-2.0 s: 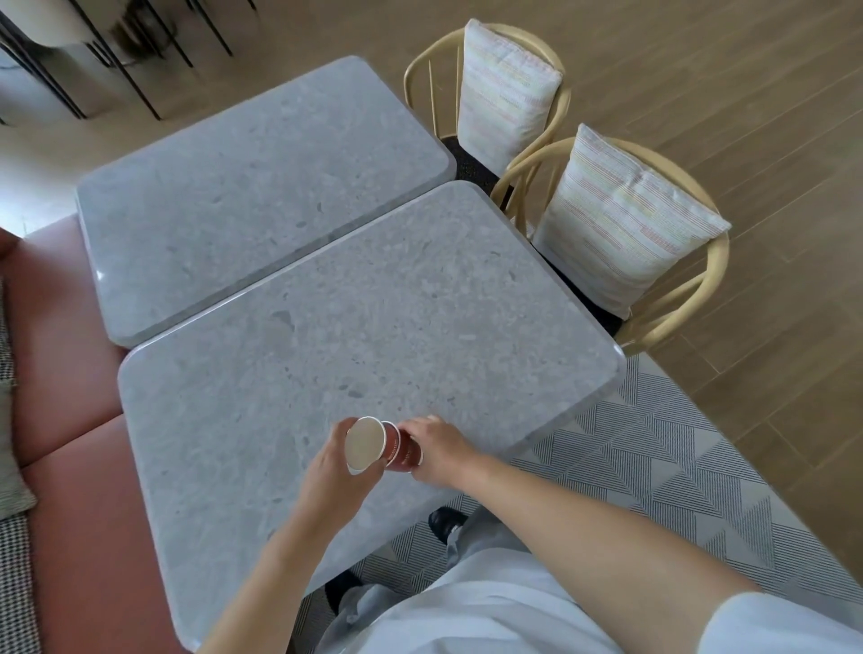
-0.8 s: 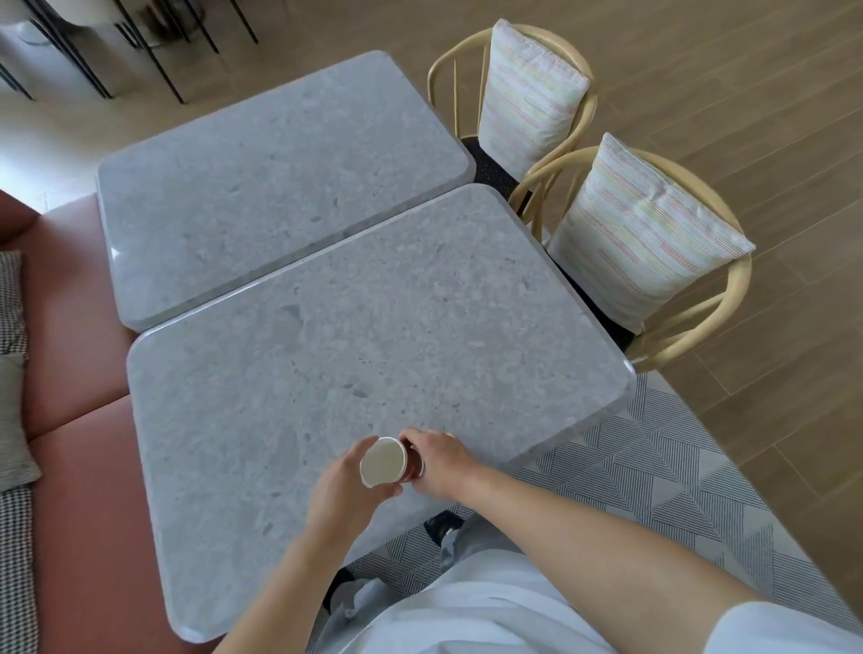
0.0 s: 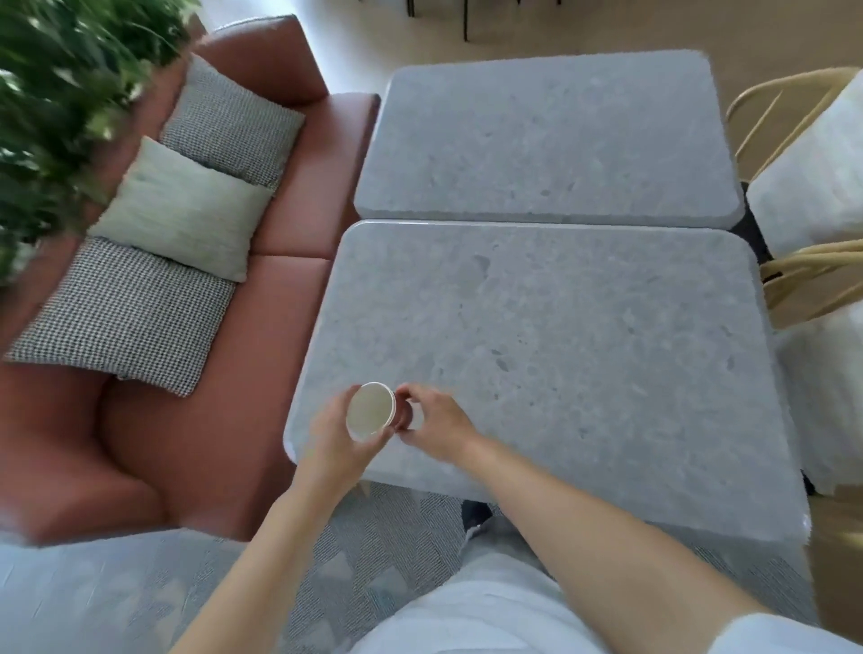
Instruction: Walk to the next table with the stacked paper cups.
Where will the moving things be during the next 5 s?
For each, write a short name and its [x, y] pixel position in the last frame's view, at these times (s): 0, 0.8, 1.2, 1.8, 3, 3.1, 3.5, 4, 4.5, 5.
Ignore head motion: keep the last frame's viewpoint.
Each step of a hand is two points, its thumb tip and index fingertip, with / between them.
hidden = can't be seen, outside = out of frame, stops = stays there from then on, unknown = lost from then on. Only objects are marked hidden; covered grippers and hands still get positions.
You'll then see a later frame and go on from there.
red paper cup: [374, 410] outside outside hidden hidden hidden hidden hidden hidden hidden
red paper cup: [399, 413] outside outside hidden hidden hidden hidden hidden hidden hidden
left hand: [394, 429]/[366, 387] outside outside unknown
right hand: [399, 428]/[398, 397] outside outside unknown

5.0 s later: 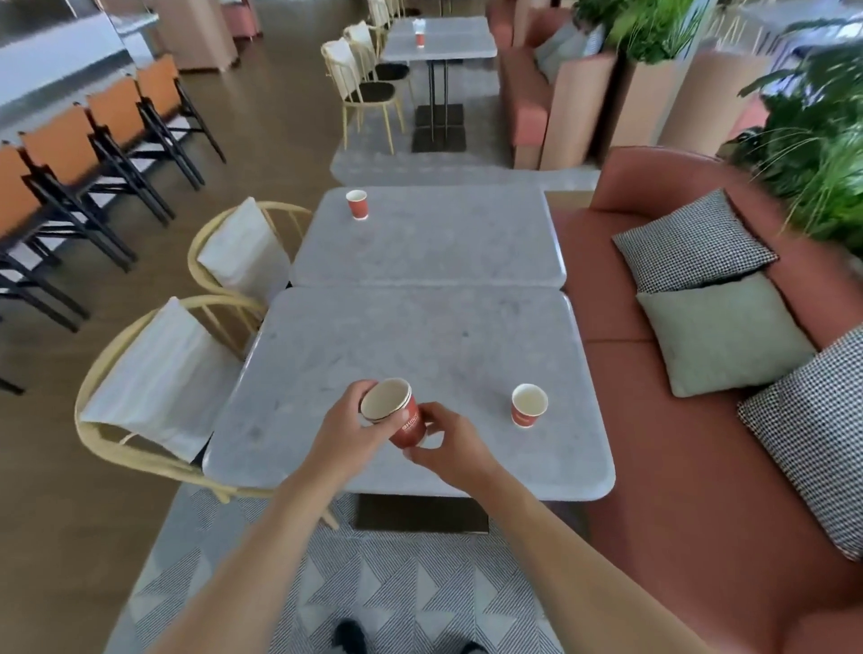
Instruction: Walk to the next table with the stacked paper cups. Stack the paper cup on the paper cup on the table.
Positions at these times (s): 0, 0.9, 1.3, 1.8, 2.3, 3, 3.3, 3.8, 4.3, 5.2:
red paper cup: [388, 402] [405, 321] [424, 341] [451, 371] [446, 402] [419, 418] [396, 427] [418, 403] [453, 404] [443, 413]
red paper cup: [406, 423] [415, 339] [429, 357] hidden hidden hidden hidden [439, 408] [470, 415] [460, 424]
red paper cup: [527, 406] [527, 406] [527, 406] [527, 406] [527, 406] [472, 430] [453, 445] [456, 442] [460, 445] [461, 449]
left hand: [408, 413]/[386, 385] [416, 336]/[408, 313] [437, 358]/[425, 334] [461, 388]/[452, 363] [458, 424]/[441, 398] [439, 432]/[415, 409] [414, 443]/[395, 417] [436, 423]/[414, 389] [466, 424]/[450, 390] [454, 427]/[440, 400]
right hand: [407, 450]/[413, 416] [469, 368]/[491, 341] [492, 388]/[522, 365] [519, 403]/[545, 375] [510, 413]/[538, 376] [477, 448]/[469, 407] [464, 460]/[448, 424] [460, 471]/[465, 407] [460, 463]/[465, 428] [462, 457]/[462, 432]

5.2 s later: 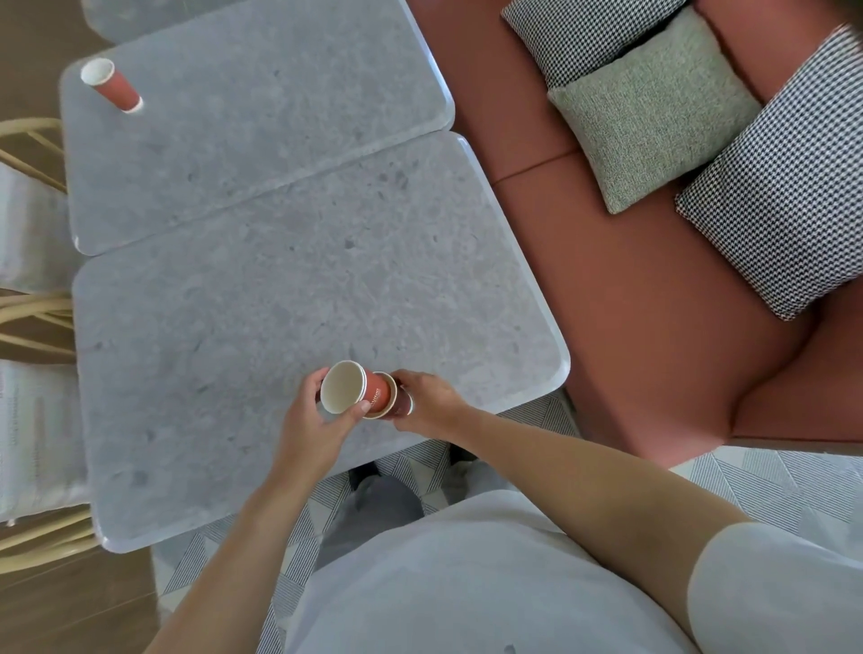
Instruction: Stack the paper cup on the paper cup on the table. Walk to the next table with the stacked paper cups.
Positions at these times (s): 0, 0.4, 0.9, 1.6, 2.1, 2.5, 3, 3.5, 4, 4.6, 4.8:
red paper cup: [347, 388] [349, 393] [354, 395] [371, 395] [374, 395] [369, 400] [339, 424] [111, 580] outside hidden hidden
red paper cup: [394, 399] [394, 401] [386, 400] [399, 399] [401, 397] [396, 400] [370, 421] [168, 554] outside outside outside
left hand: [366, 403]/[337, 371] [363, 413]/[342, 370] [372, 408]/[352, 382] [392, 410]/[374, 386] [394, 414]/[371, 385] [391, 420]/[372, 394] [363, 445]/[335, 414] [135, 596]/[98, 564] outside unknown
right hand: [395, 418]/[386, 384] [398, 422]/[382, 385] [404, 422]/[391, 386] [402, 418]/[397, 377] [403, 418]/[397, 380] [401, 421]/[395, 381] [373, 443]/[365, 401] [177, 602]/[157, 541] outside outside outside

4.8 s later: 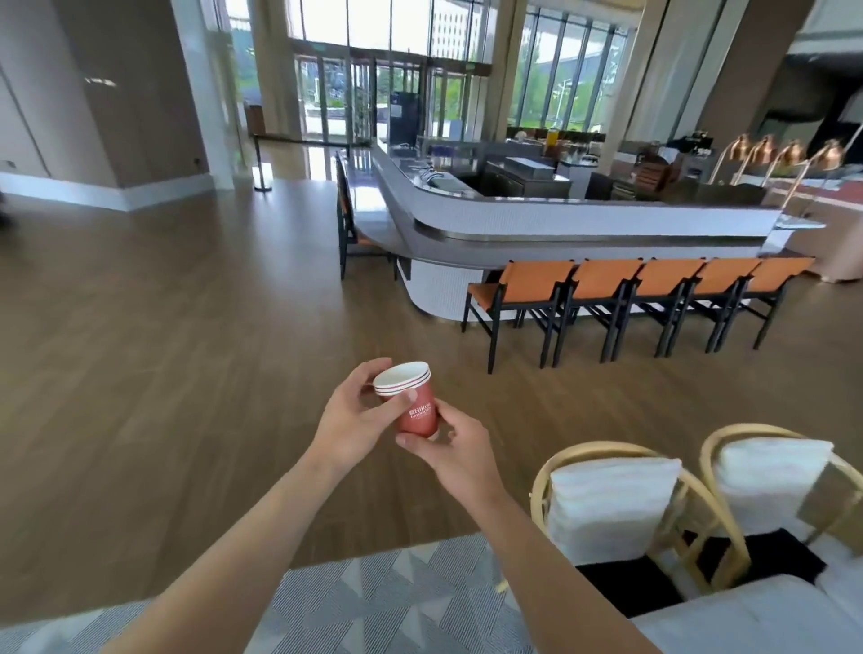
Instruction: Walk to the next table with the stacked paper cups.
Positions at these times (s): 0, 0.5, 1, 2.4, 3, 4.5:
red paper cup: [403, 379] [486, 337] [492, 301] [506, 246] [580, 246] [644, 234]
red paper cup: [415, 407] [494, 360] [497, 319] [512, 257] [584, 257] [642, 240]
left hand: [412, 393]/[397, 366] [502, 343]/[477, 324] [499, 305]/[493, 297] [510, 247]/[508, 242] [582, 243]/[583, 244] [642, 229]/[648, 235]
right hand: [397, 437]/[412, 404] [479, 382]/[487, 360] [485, 332]/[495, 320] [505, 267]/[517, 257] [575, 267]/[587, 259] [633, 250]/[645, 241]

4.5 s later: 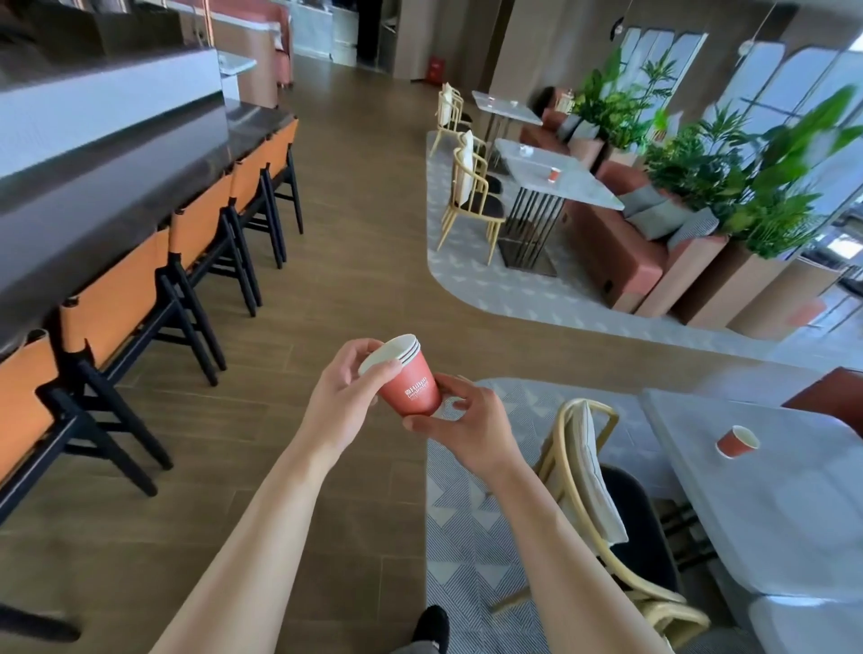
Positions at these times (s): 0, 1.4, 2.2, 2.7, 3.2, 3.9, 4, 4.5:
red paper cup: [391, 359] [577, 253] [551, 207] [568, 207] [633, 210] [698, 252] [709, 256] [729, 227]
red paper cup: [410, 384] [584, 270] [553, 218] [571, 218] [636, 221] [697, 262] [707, 265] [726, 235]
left hand: [396, 361]/[392, 349] [585, 251]/[576, 252] [551, 204]/[553, 210] [569, 203]/[572, 207] [637, 203]/[634, 210] [699, 245]/[701, 253] [709, 248]/[713, 257] [726, 217]/[734, 232]
right hand: [403, 420]/[416, 381] [572, 286]/[585, 268] [543, 230]/[558, 215] [561, 231]/[574, 218] [625, 233]/[639, 221] [684, 266]/[702, 267] [693, 268]/[711, 272] [712, 245]/[731, 233]

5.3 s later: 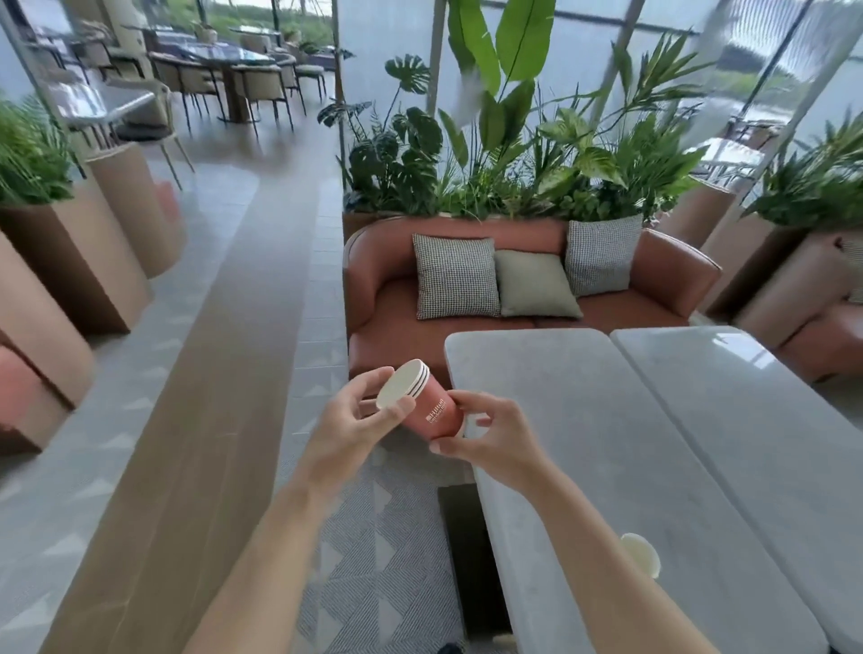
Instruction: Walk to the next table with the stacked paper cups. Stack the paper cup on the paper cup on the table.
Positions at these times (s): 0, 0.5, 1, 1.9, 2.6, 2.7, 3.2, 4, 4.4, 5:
red paper cup: [405, 386] [483, 325] [523, 281] [621, 308] [672, 403] [667, 413] [602, 447] [561, 465] stops
red paper cup: [431, 409] [503, 343] [535, 300] [621, 329] [664, 423] [657, 432] [593, 461] hidden hidden hidden
red paper cup: [638, 556] [638, 556] [638, 556] [638, 556] [638, 556] [638, 556] [638, 556] [622, 564] [610, 553] [590, 539]
left hand: [410, 400]/[398, 367] [502, 334]/[488, 314] [529, 290]/[533, 271] [617, 307]/[636, 307] [664, 417]/[685, 402] [658, 428]/[679, 414] [594, 461]/[614, 445] [553, 479]/[570, 460] [545, 478]/[567, 461] [546, 479]/[568, 461]
right hand: [426, 445]/[430, 394] [499, 372]/[502, 338] [528, 323]/[540, 302] [603, 348]/[631, 325] [647, 451]/[683, 450] [647, 470]/[684, 473] [603, 509]/[660, 528] [594, 548]/[649, 569] [590, 537]/[630, 558] [567, 529]/[620, 549]

